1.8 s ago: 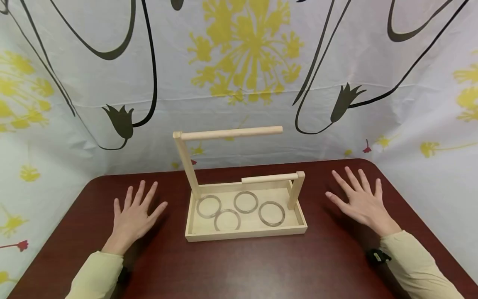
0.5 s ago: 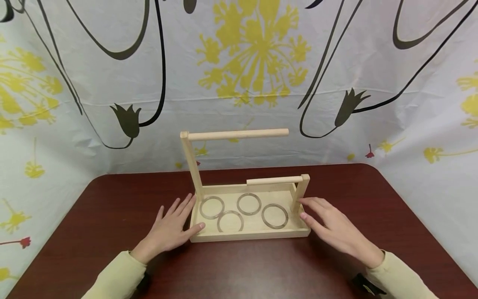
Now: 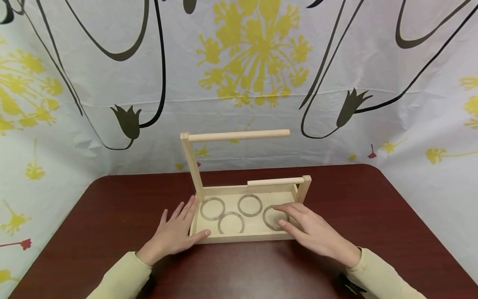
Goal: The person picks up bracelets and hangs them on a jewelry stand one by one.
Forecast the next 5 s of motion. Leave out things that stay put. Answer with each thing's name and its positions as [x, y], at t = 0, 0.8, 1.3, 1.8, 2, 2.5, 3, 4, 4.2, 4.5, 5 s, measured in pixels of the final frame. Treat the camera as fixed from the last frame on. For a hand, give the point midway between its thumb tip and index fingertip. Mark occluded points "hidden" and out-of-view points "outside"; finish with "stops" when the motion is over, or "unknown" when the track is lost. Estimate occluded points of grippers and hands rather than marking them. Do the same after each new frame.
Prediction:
right hand: [280, 215] [247, 220] [236, 221] [229, 223] [233, 222] [235, 221] [238, 222] [233, 216] stops

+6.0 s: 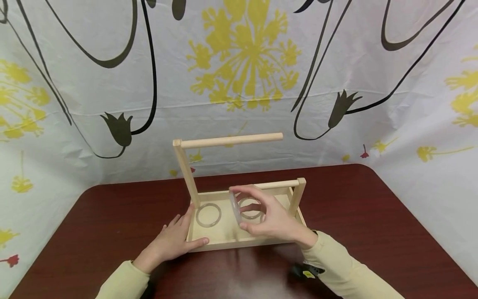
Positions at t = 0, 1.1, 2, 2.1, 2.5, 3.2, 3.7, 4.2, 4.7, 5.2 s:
translucent pale pink bangle bracelet: [236, 208] [283, 163] [272, 143] [270, 143] [262, 144] [245, 146] [227, 147] [206, 150] [200, 150] [200, 151]
right hand: [239, 207] [288, 157] [274, 138] [272, 138] [265, 140] [248, 142] [229, 145] [207, 146] stops

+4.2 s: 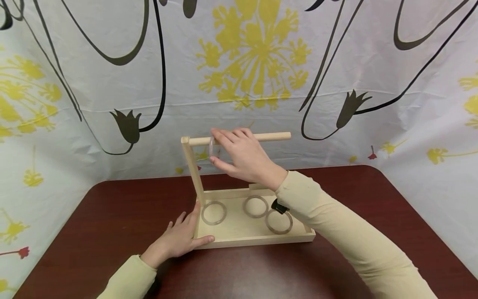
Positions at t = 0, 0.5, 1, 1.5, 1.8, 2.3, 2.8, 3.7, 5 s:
right hand: [215, 144] [209, 144] [212, 145] [220, 167] [223, 183] [225, 209] [224, 214] [225, 209] [215, 212]

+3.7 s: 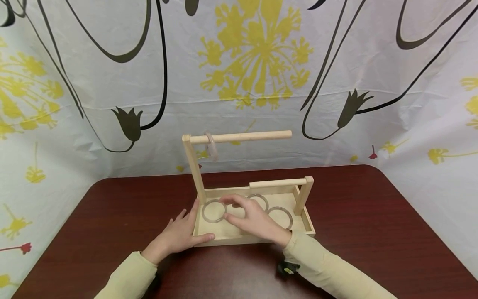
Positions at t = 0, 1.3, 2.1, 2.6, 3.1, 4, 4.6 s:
right hand: [226, 208] [216, 210] [211, 210] [212, 211] [214, 215] [215, 211] [219, 213]

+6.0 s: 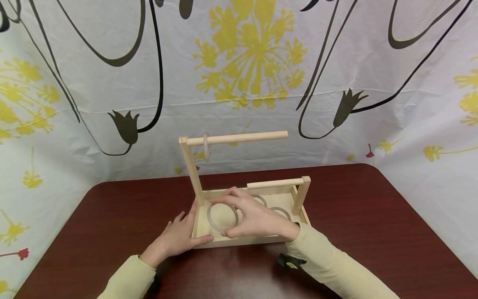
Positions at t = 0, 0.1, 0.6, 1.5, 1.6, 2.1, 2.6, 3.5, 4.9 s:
translucent pale pink bangle bracelet: [223, 216] [223, 215] [238, 197] [285, 179] [288, 179] [299, 174] [296, 174] [295, 168] [275, 141]
right hand: [221, 217] [222, 215] [237, 199] [284, 177] [287, 178] [298, 174] [296, 175] [295, 167] [274, 141]

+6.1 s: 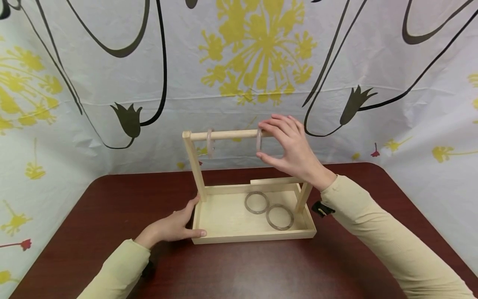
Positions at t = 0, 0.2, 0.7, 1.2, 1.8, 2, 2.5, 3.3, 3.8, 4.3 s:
translucent pale pink bangle bracelet: [259, 141] [257, 142] [247, 142] [237, 143] [229, 142] stops
left hand: [207, 212] [206, 212] [207, 212] [206, 211] [206, 211] [207, 211] [207, 212] [230, 211] [243, 209] [252, 205]
right hand: [263, 140] [260, 140] [250, 141] [239, 142] [232, 142] [232, 141] [238, 143] [299, 171] [314, 188] [319, 196]

